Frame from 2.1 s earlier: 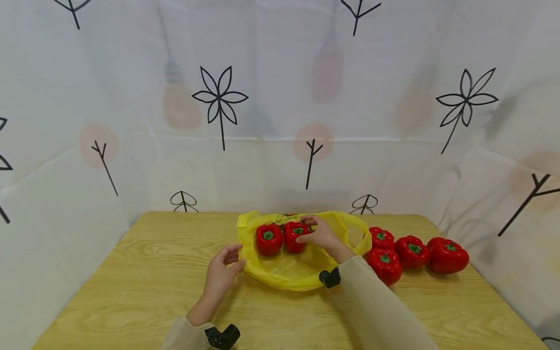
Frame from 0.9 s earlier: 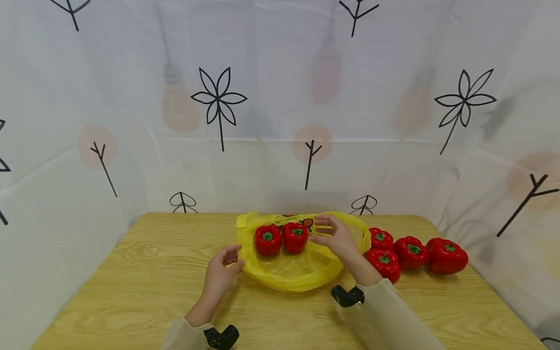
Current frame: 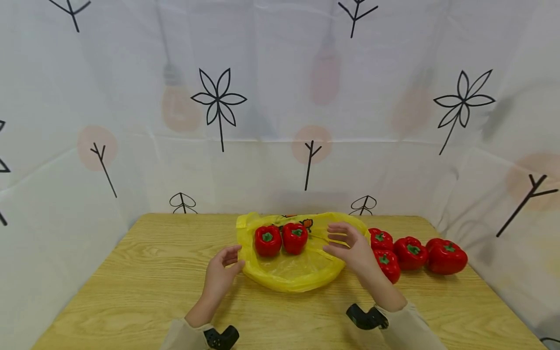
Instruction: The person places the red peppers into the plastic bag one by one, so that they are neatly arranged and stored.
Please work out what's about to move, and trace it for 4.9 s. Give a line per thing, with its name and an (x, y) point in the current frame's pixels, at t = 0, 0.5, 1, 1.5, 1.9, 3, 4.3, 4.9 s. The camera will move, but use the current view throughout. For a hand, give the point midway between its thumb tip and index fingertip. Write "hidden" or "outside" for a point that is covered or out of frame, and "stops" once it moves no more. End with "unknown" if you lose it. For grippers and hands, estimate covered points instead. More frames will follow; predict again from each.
right hand: (334, 237) (345, 241) (360, 246) (377, 248) (388, 248) (401, 257) (409, 274) (399, 272)

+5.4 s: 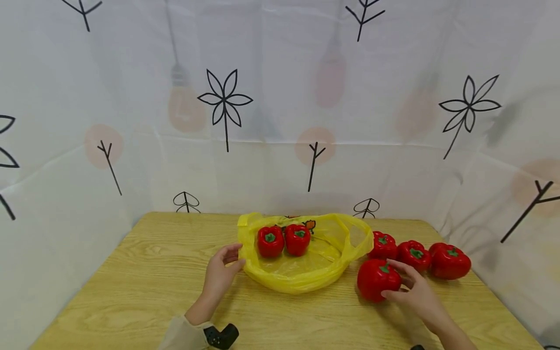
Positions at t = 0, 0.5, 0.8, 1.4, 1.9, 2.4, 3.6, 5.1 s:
red bell pepper: (379, 280) (378, 272) (376, 268) (367, 257) (358, 251) (351, 243) (332, 225) (323, 237)
right hand: (393, 276) (393, 268) (391, 262) (381, 252) (373, 245) (366, 239) (345, 220) (335, 232)

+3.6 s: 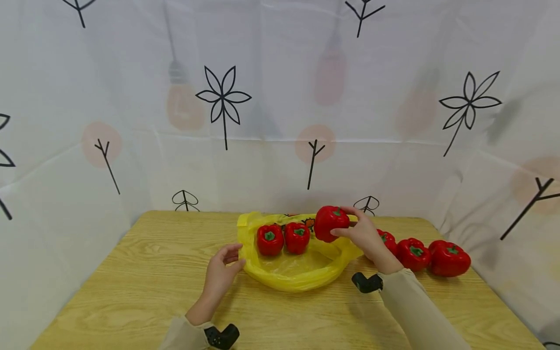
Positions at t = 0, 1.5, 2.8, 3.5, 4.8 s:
red bell pepper: (332, 224) (323, 236) stops
right hand: (345, 218) (334, 231) (344, 223) (352, 231) (392, 239)

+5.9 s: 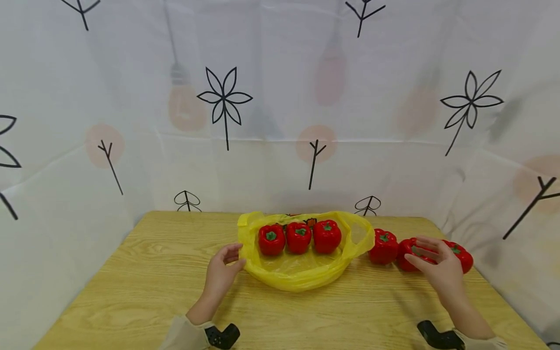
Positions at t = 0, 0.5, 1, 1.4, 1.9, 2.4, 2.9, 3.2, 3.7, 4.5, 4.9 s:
red bell pepper: (459, 257) (459, 257) (459, 257) (459, 257) (459, 257) (449, 257) (451, 258) (453, 253) (456, 241) (431, 234) (414, 232)
right hand: (419, 245) (433, 248) (450, 252) (462, 255) (471, 253) (471, 254) (472, 259) (475, 254) (480, 241) (452, 234) (433, 231)

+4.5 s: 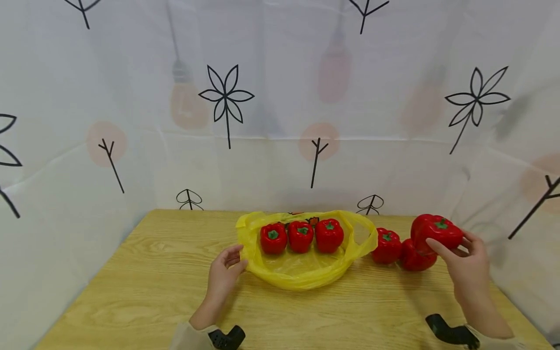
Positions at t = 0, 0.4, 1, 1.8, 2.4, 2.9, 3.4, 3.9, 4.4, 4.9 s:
red bell pepper: (436, 234) (419, 232) (397, 229) (365, 225) (339, 225) (321, 229) (301, 236) (286, 248) (279, 256) (279, 256)
right hand: (456, 234) (437, 230) (414, 226) (383, 222) (355, 221) (335, 226) (313, 234) (297, 248) (289, 258) (291, 260)

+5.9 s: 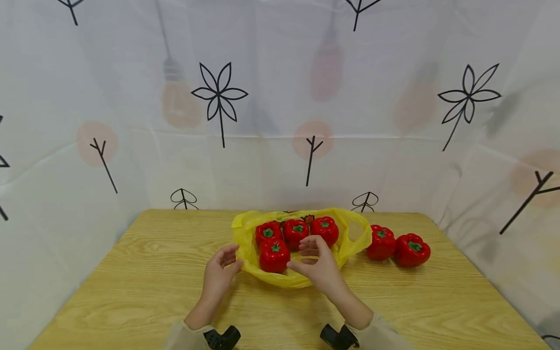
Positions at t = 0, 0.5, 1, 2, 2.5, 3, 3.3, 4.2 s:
right hand: (303, 253) (318, 255) (340, 250) (378, 246) (396, 246) (416, 248) (423, 249) (433, 248)

